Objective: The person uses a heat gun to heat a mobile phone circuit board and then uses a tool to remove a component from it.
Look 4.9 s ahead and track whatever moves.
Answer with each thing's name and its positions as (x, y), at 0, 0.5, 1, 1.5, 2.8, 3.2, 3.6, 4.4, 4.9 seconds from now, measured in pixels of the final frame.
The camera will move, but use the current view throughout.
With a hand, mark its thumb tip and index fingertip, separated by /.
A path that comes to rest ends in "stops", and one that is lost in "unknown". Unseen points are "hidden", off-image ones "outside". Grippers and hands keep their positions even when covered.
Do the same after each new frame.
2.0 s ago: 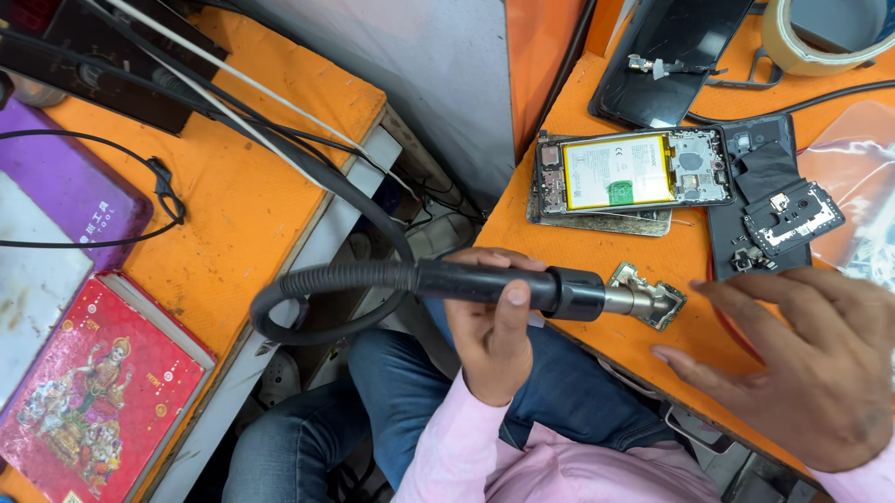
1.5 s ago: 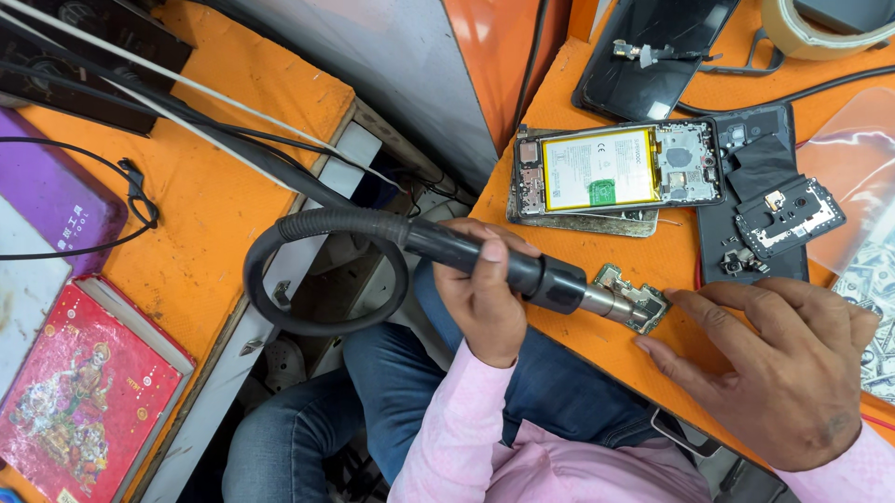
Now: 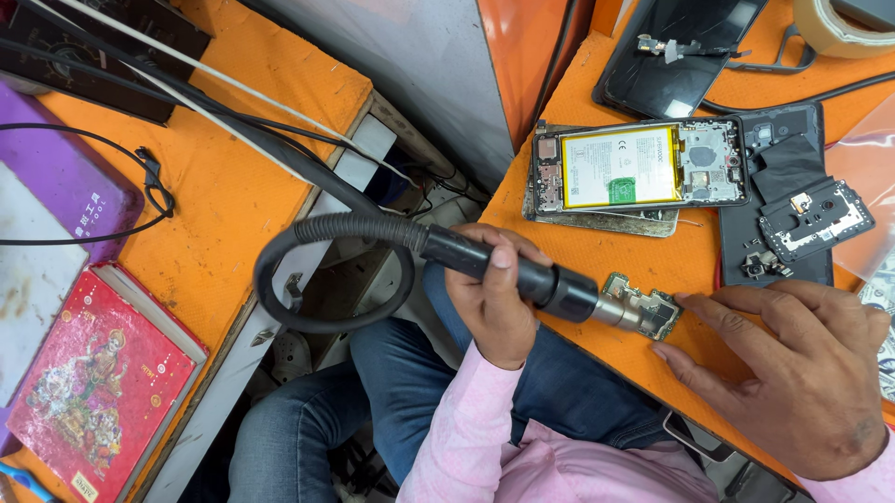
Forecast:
left hand: (507, 249)/(501, 240) (493, 257)/(496, 250) (495, 261)/(497, 251) (495, 260)/(495, 253) (482, 260)/(486, 254) (486, 259)/(490, 253) (488, 259)/(491, 252) (489, 258)/(492, 252) (490, 252)/(493, 248)
right hand: (673, 353)/(699, 303) (671, 352)/(698, 305) (667, 355)/(700, 310) (666, 358)/(695, 308) (668, 356)/(698, 308) (668, 359)/(704, 306) (685, 347)/(705, 310) (655, 349)/(698, 301) (659, 345)/(701, 299)

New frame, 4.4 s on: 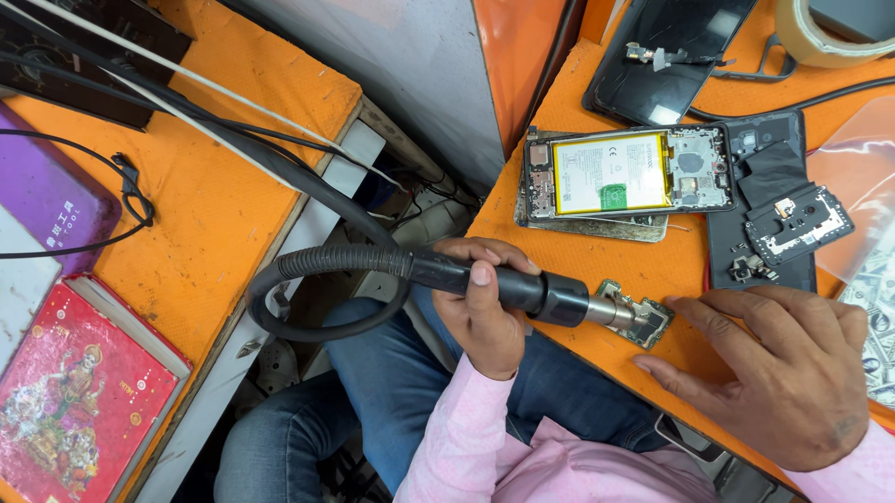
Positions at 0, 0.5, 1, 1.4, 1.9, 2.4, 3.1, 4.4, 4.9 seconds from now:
black hot air gun with hose: (516, 288) (515, 289) (510, 284) (501, 291) (500, 346) (498, 398) (497, 358) (514, 365) (515, 369)
left hand: (483, 266)/(486, 260) (484, 260)/(486, 256) (472, 261)/(481, 254) (463, 263)/(473, 258) (503, 346)/(473, 319) (502, 401)/(469, 369) (492, 340)/(468, 328) (500, 370)/(470, 341) (507, 366)/(476, 342)

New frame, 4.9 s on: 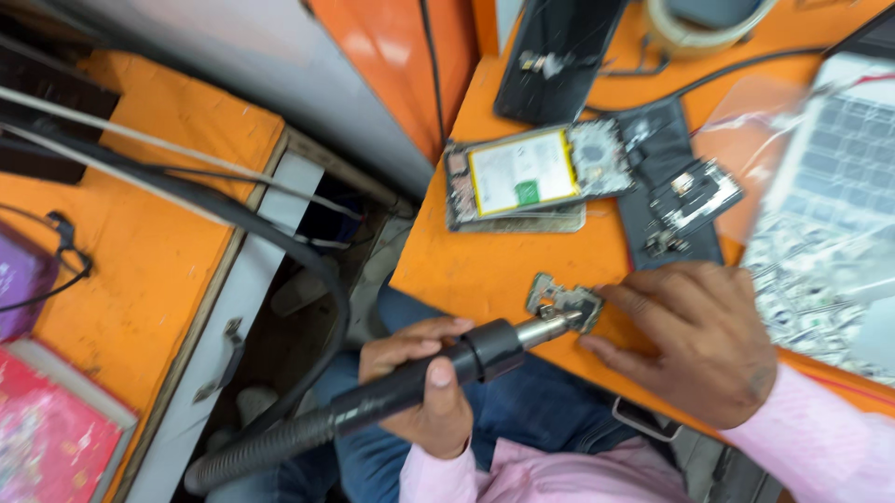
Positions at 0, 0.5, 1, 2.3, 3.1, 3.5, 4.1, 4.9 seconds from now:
black hot air gun with hose: (454, 365) (460, 361) (454, 358) (460, 362) (475, 358) (472, 367) stops
left hand: (443, 361)/(419, 345) (454, 348)/(433, 339) (450, 345)/(430, 336) (457, 344)/(425, 341) (476, 343)/(448, 338) (475, 345)/(444, 341) (472, 341)/(443, 337) (464, 342)/(434, 339)

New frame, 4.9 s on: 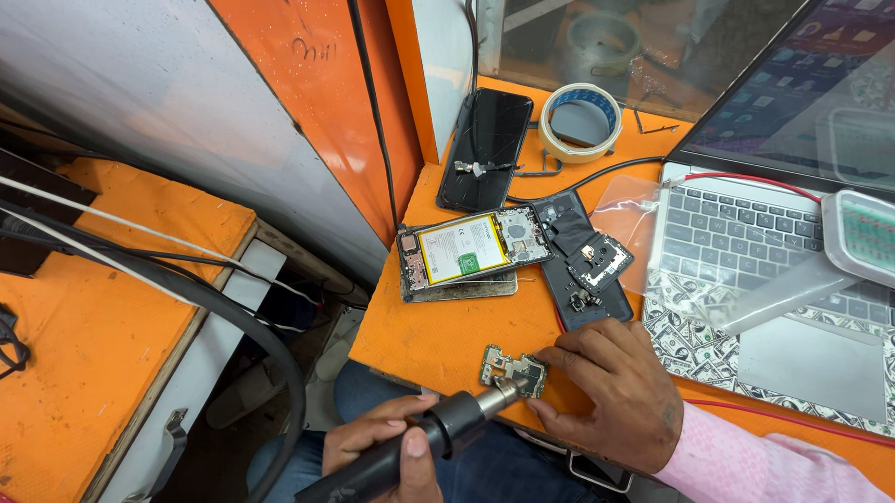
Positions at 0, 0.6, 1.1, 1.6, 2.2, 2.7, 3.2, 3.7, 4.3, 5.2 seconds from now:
black hot air gun with hose: (420, 442) (415, 438) (412, 425) (414, 439) (344, 455) (397, 444) (428, 433) (435, 446) (435, 440) (414, 453)
small green phone circuit board: (513, 372) (513, 372) (513, 372) (510, 377) (582, 319) (514, 380) (506, 385) stops
left hand: (415, 419)/(387, 421) (413, 416)/(387, 416) (421, 400)/(388, 399) (415, 411)/(387, 410) (292, 463)/(311, 426) (387, 432)/(360, 422) (436, 414)/(404, 413) (442, 422)/(410, 421) (441, 427)/(410, 424) (418, 432)/(386, 430)
right hand: (537, 406)/(544, 353) (531, 411)/(537, 354) (537, 408)/(541, 352) (535, 414)/(538, 357) (635, 339)/(581, 337) (538, 415)/(538, 357) (538, 420)/(534, 354) (534, 416)/(534, 359) stops

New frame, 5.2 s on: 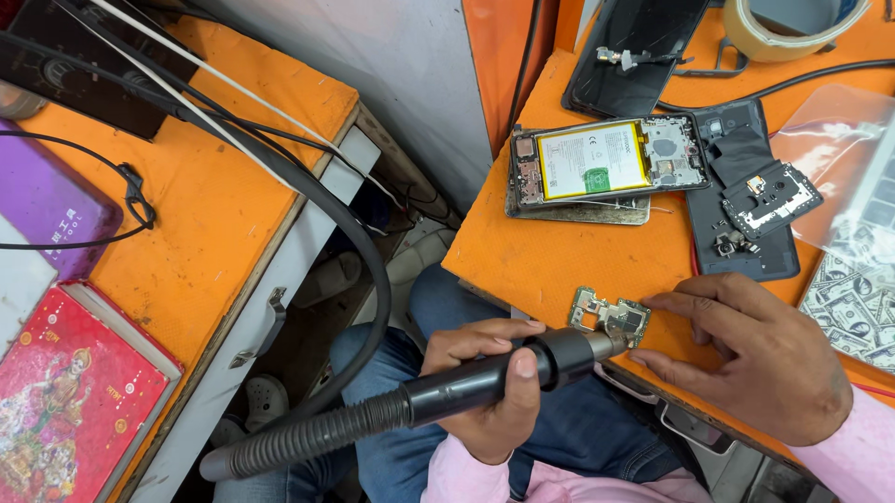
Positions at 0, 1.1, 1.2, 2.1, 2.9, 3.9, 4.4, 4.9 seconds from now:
black hot air gun with hose: (520, 369) (512, 367) (509, 371) (502, 370) (510, 376) (521, 370) (524, 367) (530, 367)
left hand: (528, 349)/(489, 340) (525, 352)/(485, 341) (523, 351)/(484, 341) (519, 350)/(482, 341) (524, 358)/(485, 345) (536, 359)/(496, 345) (542, 360)/(501, 342) (549, 359)/(508, 341)

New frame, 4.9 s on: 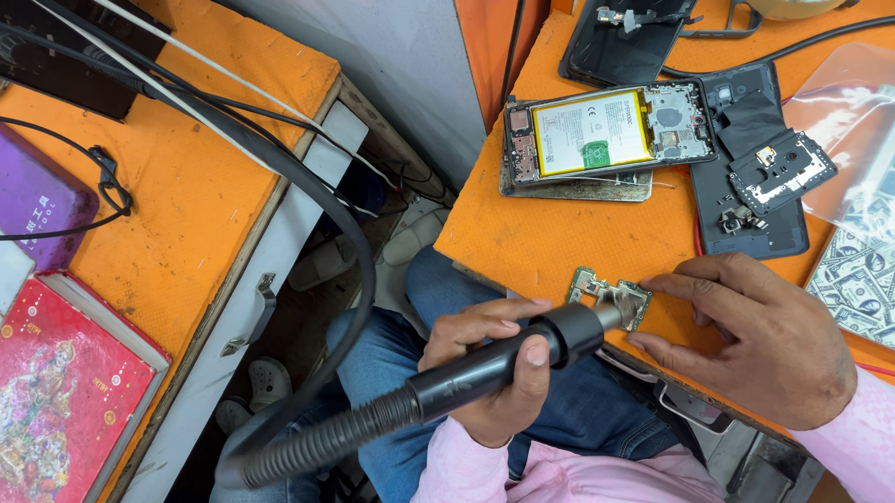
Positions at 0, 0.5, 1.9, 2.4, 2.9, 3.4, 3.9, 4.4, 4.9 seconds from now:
black hot air gun with hose: (526, 352) (516, 355) (504, 359) (501, 363) (499, 364) (503, 365) (507, 369) (515, 371) (515, 372)
left hand: (545, 343)/(503, 325) (536, 342)/(495, 327) (514, 349)/(474, 337) (514, 349)/(474, 337) (511, 349)/(472, 338) (515, 352)/(474, 339) (519, 353)/(478, 339) (525, 354)/(483, 339) (527, 355)/(485, 340)

